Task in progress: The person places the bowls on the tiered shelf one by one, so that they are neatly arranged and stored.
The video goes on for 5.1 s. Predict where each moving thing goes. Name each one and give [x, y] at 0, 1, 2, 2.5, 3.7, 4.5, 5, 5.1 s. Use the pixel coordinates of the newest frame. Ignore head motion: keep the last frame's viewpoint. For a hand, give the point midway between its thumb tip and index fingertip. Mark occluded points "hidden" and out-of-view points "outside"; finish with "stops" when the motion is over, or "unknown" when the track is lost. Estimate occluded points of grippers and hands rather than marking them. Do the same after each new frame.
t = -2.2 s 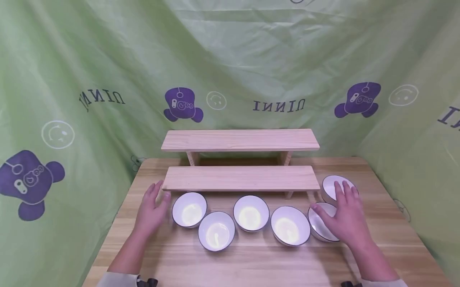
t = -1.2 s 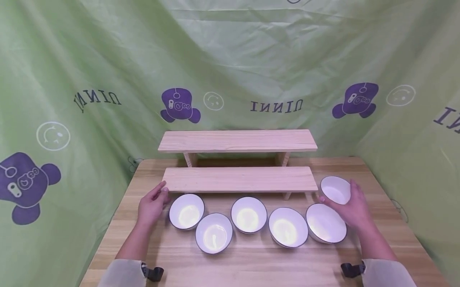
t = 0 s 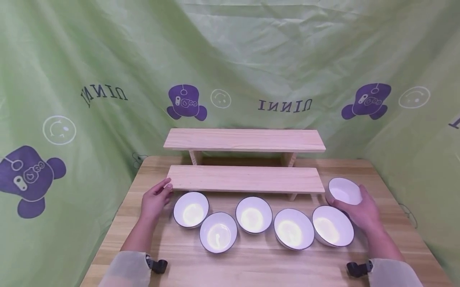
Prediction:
white bowl with dark rim: [345, 192] [349, 182] [339, 173] [326, 166] [292, 154] [271, 147] [258, 145] [256, 144]
right hand: [352, 193] [353, 180] [345, 170] [332, 164] [296, 150] [274, 144] [261, 142] [259, 142]

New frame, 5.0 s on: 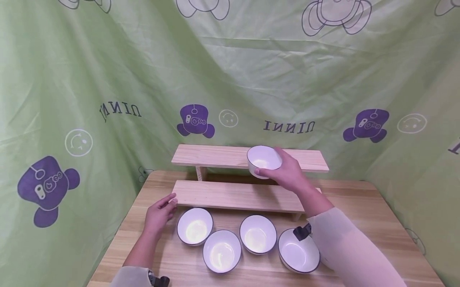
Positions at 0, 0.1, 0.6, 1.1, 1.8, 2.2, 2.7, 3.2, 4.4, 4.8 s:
white bowl with dark rim: [264, 161] [261, 160] [248, 157] [235, 154] [219, 150] [215, 151] stops
right hand: [267, 158] [264, 158] [250, 154] [235, 151] [221, 149] [217, 148] [214, 148] [213, 148] [235, 149] [245, 154]

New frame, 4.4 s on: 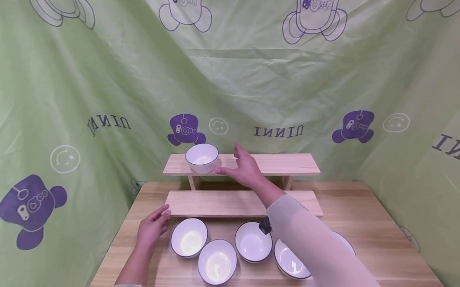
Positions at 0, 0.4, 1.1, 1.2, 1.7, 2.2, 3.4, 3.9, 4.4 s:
right hand: [226, 155] [236, 160] [250, 166] [252, 167] [258, 176] [267, 185] [296, 209] [308, 217] [318, 225]

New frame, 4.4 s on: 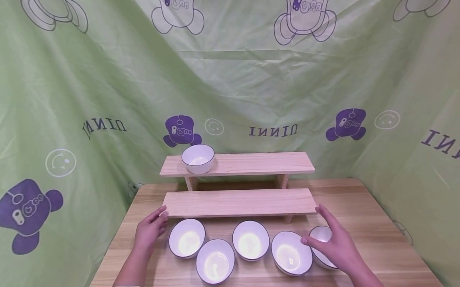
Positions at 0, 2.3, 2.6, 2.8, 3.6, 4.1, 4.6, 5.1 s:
white bowl with dark rim: [327, 246] hidden [336, 245] [337, 242] [333, 227] [325, 217] [312, 207] [299, 197]

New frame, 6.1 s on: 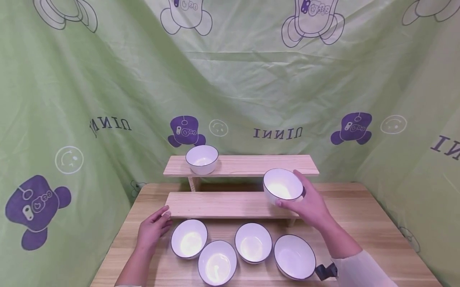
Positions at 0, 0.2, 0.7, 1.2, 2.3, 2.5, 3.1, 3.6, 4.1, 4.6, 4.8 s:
white bowl with dark rim: [283, 187] [278, 184] [268, 176] [258, 170] [246, 160] stops
right hand: [287, 186] [283, 182] [272, 175] [262, 168] [251, 159] [249, 158] [254, 158] [264, 162] [273, 167] [281, 178] [284, 184]

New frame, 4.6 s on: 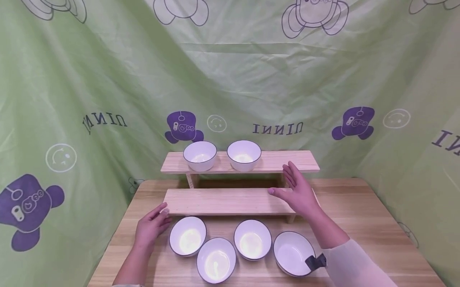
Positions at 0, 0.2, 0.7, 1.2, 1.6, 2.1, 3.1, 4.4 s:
white bowl with dark rim: [294, 254] [294, 254] [294, 254] [294, 254] [294, 254] [294, 254] [294, 254] [303, 236]
right hand: [281, 175] [284, 181] [292, 201] [298, 217] [303, 228] [300, 243] [297, 257] [307, 238]

